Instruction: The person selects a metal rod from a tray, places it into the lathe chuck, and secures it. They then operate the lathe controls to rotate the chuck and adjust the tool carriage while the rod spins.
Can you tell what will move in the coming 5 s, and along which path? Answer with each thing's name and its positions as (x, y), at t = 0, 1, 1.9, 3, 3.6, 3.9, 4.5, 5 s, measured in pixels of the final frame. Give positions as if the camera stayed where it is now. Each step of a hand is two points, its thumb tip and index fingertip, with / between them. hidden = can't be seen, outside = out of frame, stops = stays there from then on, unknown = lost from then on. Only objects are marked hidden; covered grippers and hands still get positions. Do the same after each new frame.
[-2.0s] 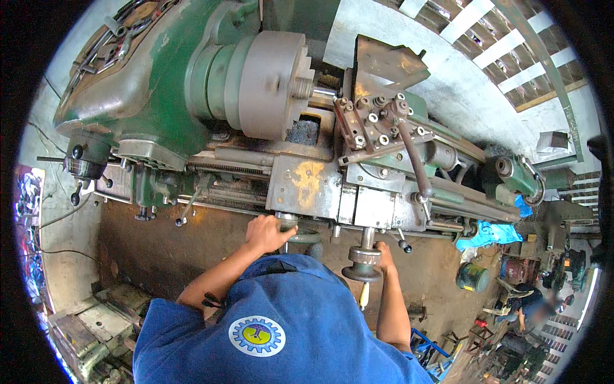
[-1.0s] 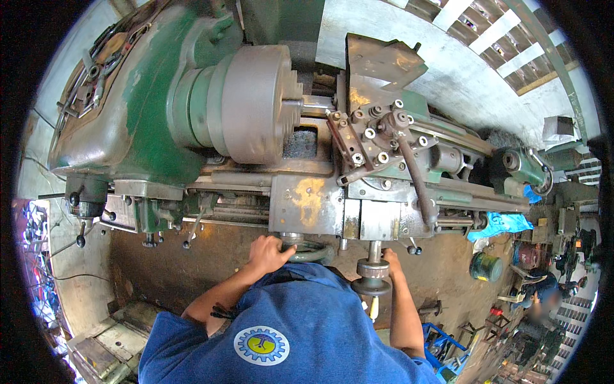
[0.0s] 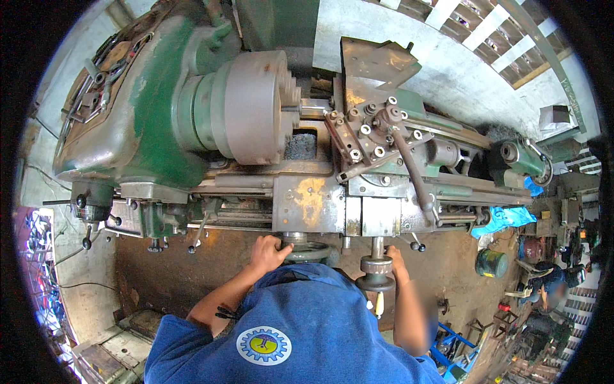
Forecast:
left hand: (292, 248)/(277, 251) (285, 241)/(271, 246) (277, 237)/(269, 241) (273, 234)/(266, 238) (271, 236)/(268, 238) (277, 236)/(272, 240) (276, 235)/(266, 242) (274, 234)/(266, 241)

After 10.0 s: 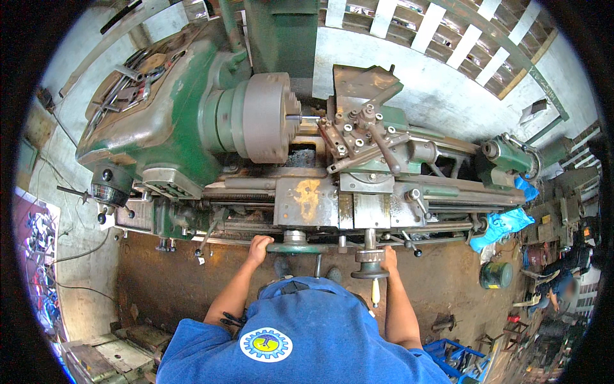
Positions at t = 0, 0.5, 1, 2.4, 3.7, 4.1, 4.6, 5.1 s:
left hand: (269, 240)/(272, 241) (269, 240)/(271, 240) (285, 237)/(278, 238) (301, 243)/(287, 246) (291, 242)/(277, 248) (288, 242)/(276, 247) stops
right hand: (378, 262)/(381, 252) (376, 262)/(381, 251) (377, 261)/(381, 251) (374, 250)/(374, 252) stops

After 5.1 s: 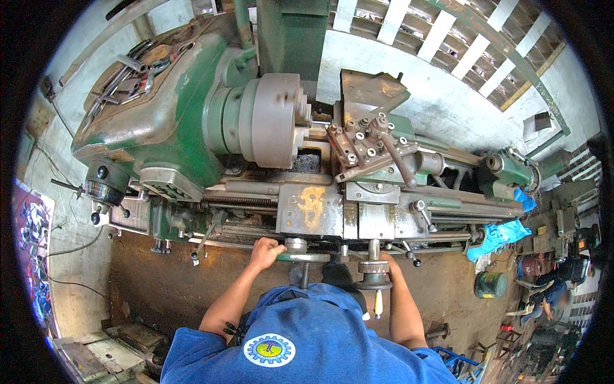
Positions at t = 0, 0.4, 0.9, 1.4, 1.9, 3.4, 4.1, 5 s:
left hand: (284, 248)/(274, 252) (283, 248)/(273, 252) (280, 247)/(272, 250) (277, 247)/(269, 251) (276, 246)/(269, 250) (281, 246)/(268, 253) (278, 245)/(267, 252) (306, 260)/(290, 248)

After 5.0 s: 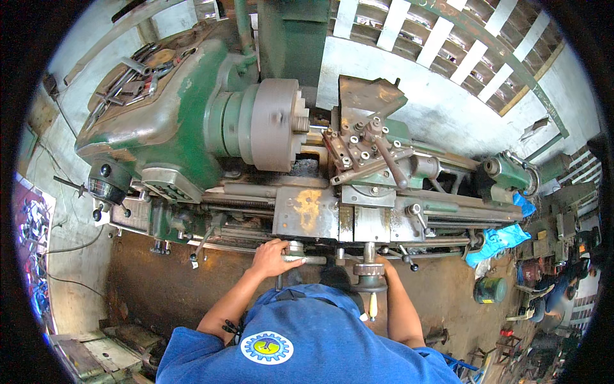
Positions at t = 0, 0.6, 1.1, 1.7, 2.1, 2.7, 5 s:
left hand: (302, 262)/(287, 250) (299, 259)/(282, 252) (243, 303)/(253, 270) unknown
right hand: (365, 264)/(365, 264) (366, 264)/(366, 263) (459, 273)/(458, 247) unknown

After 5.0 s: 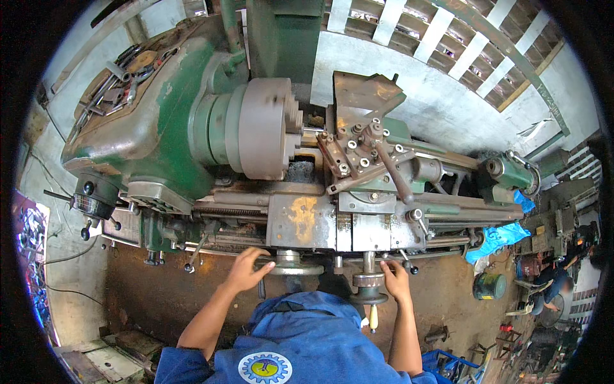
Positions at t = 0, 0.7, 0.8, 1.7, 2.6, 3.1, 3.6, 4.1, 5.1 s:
left hand: (272, 265)/(266, 255) (283, 261)/(276, 256) (290, 264)/(279, 262) (286, 258)/(272, 263) (278, 255)/(267, 263) (275, 255)/(266, 263) (272, 254)/(264, 261) (269, 254)/(263, 261) (265, 255)/(262, 255)
right hand: (385, 261)/(386, 266) (372, 268)/(375, 262) (368, 266)/(371, 259) (372, 265)/(374, 265) stops

